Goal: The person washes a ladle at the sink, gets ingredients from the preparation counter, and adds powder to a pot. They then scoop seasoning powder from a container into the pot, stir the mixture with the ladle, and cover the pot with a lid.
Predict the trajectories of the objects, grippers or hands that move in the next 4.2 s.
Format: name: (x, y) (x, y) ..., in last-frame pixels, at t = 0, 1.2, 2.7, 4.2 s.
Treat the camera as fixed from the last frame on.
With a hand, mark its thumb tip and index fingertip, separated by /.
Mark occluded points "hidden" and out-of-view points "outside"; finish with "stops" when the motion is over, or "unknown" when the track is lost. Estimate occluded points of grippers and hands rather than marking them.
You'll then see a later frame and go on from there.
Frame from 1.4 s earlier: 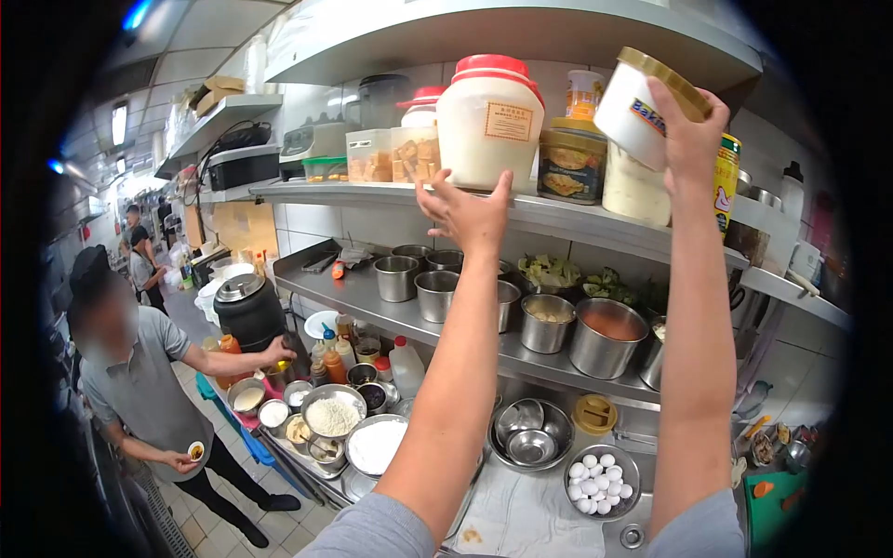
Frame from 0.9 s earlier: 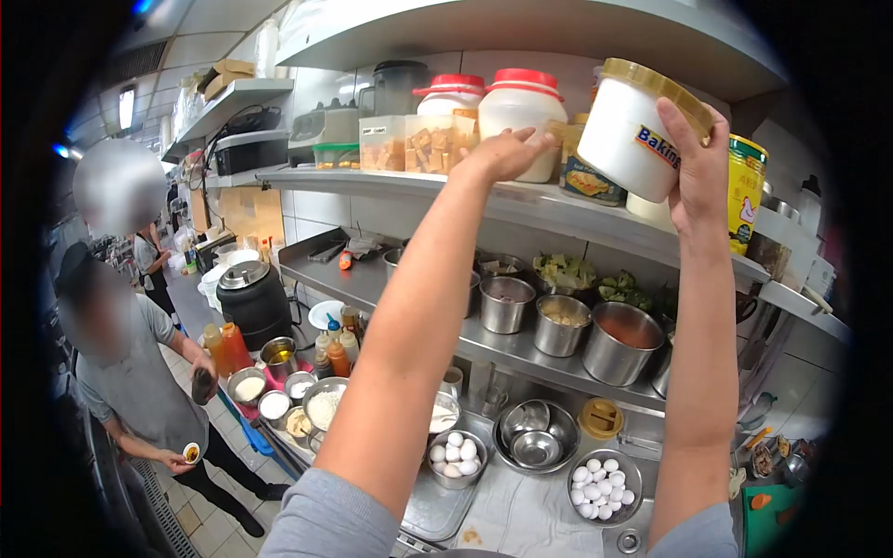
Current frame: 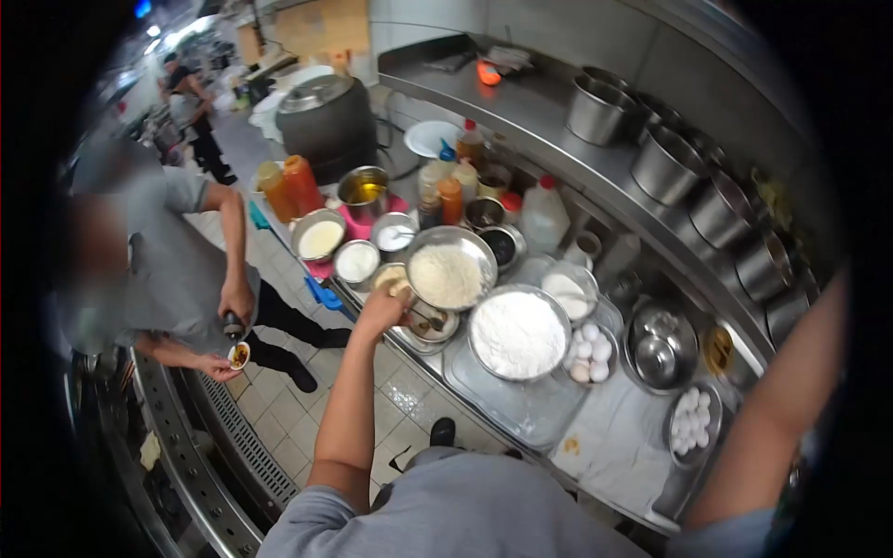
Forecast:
steel bowl of breadcrumbs: (449, 269) (413, 280) (402, 360) (519, 372)
left hand: (408, 287)/(400, 280) (374, 310)/(370, 289) (358, 376)/(355, 349) (471, 392)/(474, 392)

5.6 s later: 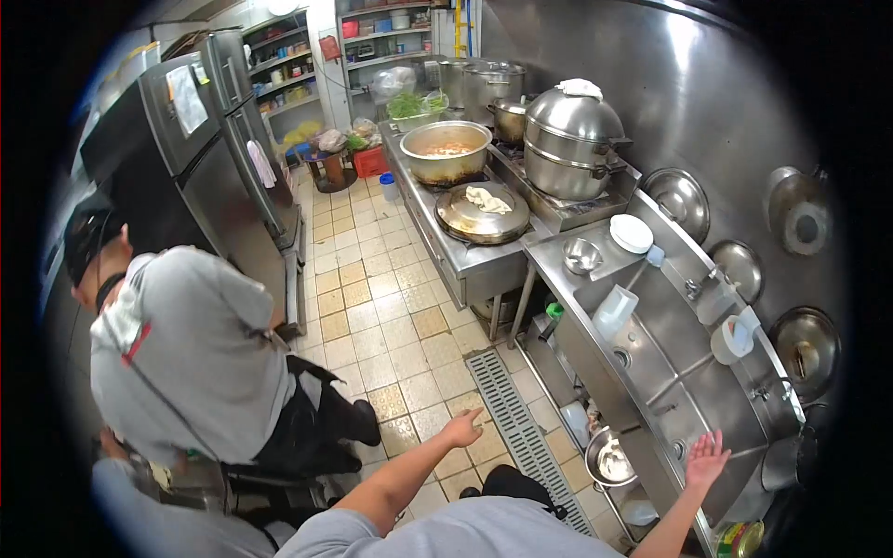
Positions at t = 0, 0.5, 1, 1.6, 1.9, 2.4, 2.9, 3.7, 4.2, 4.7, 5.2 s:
long-handled metal ladle: hidden hidden (417, 133) (417, 133) (417, 133) (417, 133) (417, 133) (405, 127) (431, 148) (447, 154) (433, 154)
left hand: (479, 426)/(477, 404) (387, 303)/(380, 295) (321, 242)/(312, 240) (282, 158)/(275, 168) (266, 157)/(258, 166) (270, 148)/(273, 151) (284, 163)/(286, 167) (364, 161)/(364, 164) stops
right hand: (728, 442)/(717, 427) (502, 211)/(505, 205) (365, 153)/(375, 151) (342, 145)/(346, 151) (300, 136)/(302, 139) (275, 145)/(276, 145) (374, 139)/(371, 139) (377, 113)/(385, 110) (406, 131)/(413, 131) (421, 135)/(429, 136) (416, 131)/(417, 133)

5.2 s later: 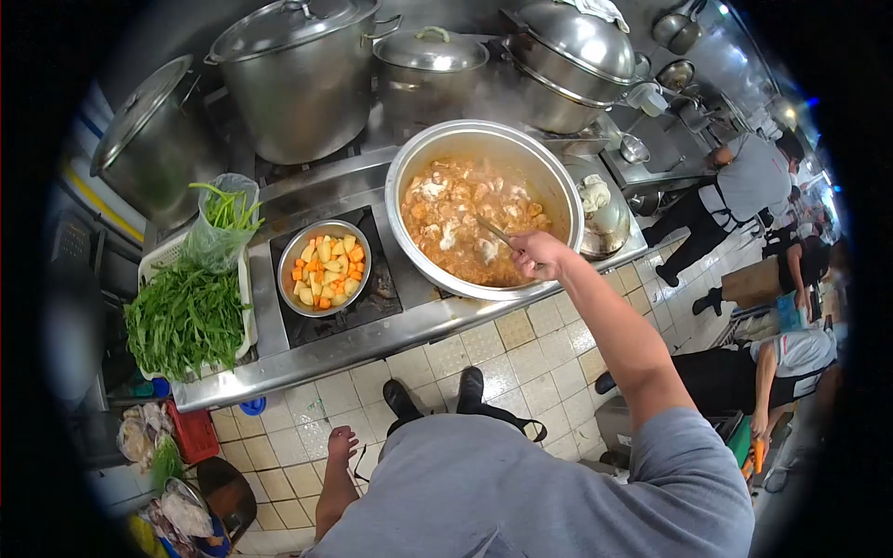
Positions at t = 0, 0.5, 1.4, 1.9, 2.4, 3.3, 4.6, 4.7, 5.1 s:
long-handled metal ladle: (497, 233) (555, 201) (492, 253) (545, 271) (494, 206) (550, 200) (516, 259) (513, 250) (543, 189)
left hand: (349, 424)/(348, 423) (342, 417)/(341, 416) (334, 410)/(333, 410) (334, 404)/(332, 404) (346, 420)/(345, 420) (335, 421)/(335, 419) stops
right hand: (513, 240)/(510, 239) (595, 238)/(588, 227) (547, 300)/(528, 270) (603, 302)/(590, 286) (540, 235)/(529, 219) (567, 218)/(568, 211) (563, 294)/(555, 280) (565, 285)/(558, 273) (565, 213)/(562, 206)

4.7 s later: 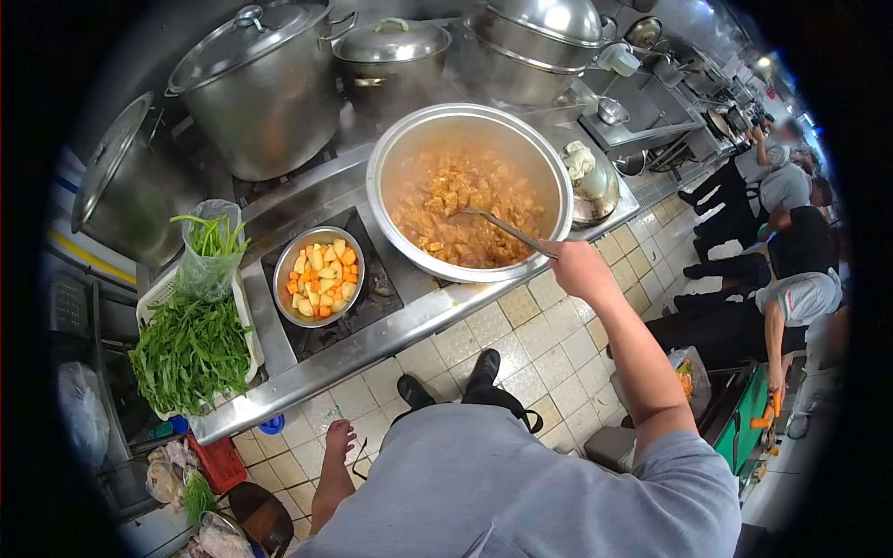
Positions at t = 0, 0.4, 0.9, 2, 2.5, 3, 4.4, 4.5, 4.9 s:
long-handled metal ladle: (505, 229) (528, 163) (495, 216) (562, 247) (506, 231) (533, 152) (453, 250) (480, 250) (565, 251)
right hand: (563, 257)/(554, 246) (552, 184)/(549, 177) (520, 233)/(517, 227) (635, 289)/(616, 262) (555, 256)/(543, 240) (579, 182)/(569, 172) (518, 273)/(496, 251) (554, 273)/(523, 252) (636, 276)/(616, 256)

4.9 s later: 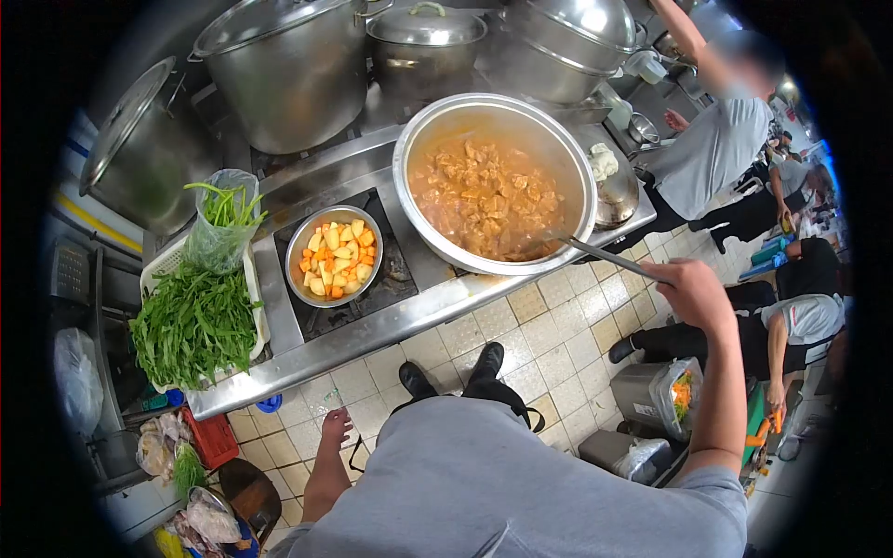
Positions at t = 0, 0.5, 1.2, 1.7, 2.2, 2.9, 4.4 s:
long-handled metal ladle: (593, 251) (531, 219) (581, 213) (522, 196) (505, 169) (575, 219) (560, 236)
right hand: (660, 282)/(643, 261) (590, 251)/(580, 235) (606, 240)/(605, 237) (539, 235)/(544, 233) (543, 209)/(541, 198) (632, 259)/(620, 235) (611, 279)/(603, 261)

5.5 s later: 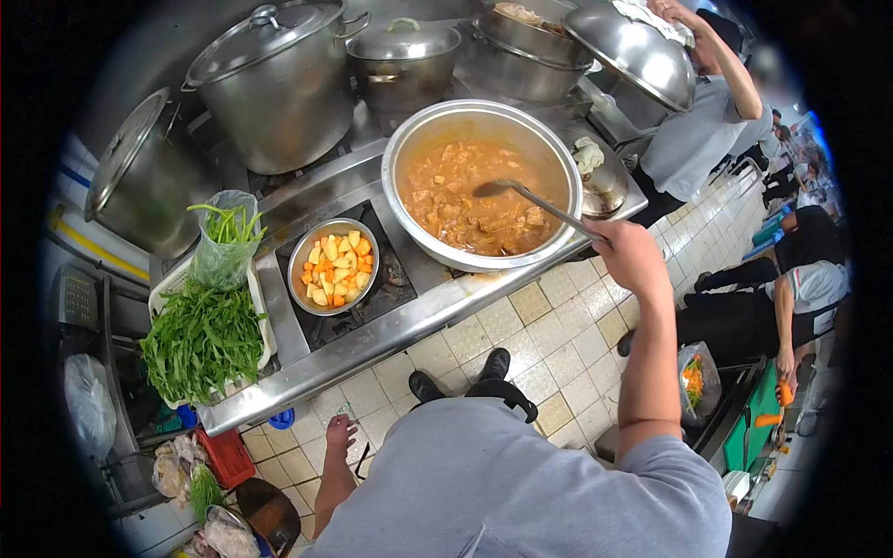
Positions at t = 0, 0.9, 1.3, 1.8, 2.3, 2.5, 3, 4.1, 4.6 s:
long-handled metal ladle: (540, 204) (525, 203) (533, 166) (522, 189) (525, 190) (528, 178) (521, 186) (496, 159) (453, 199)
right hand: (596, 239)/(583, 220) (583, 236)/(573, 219) (562, 188)/(560, 179) (544, 200)/(536, 198) (566, 216)/(559, 209) (558, 205)/(552, 199) (553, 199)/(544, 197) (527, 181)/(523, 182) (489, 226)/(486, 217)

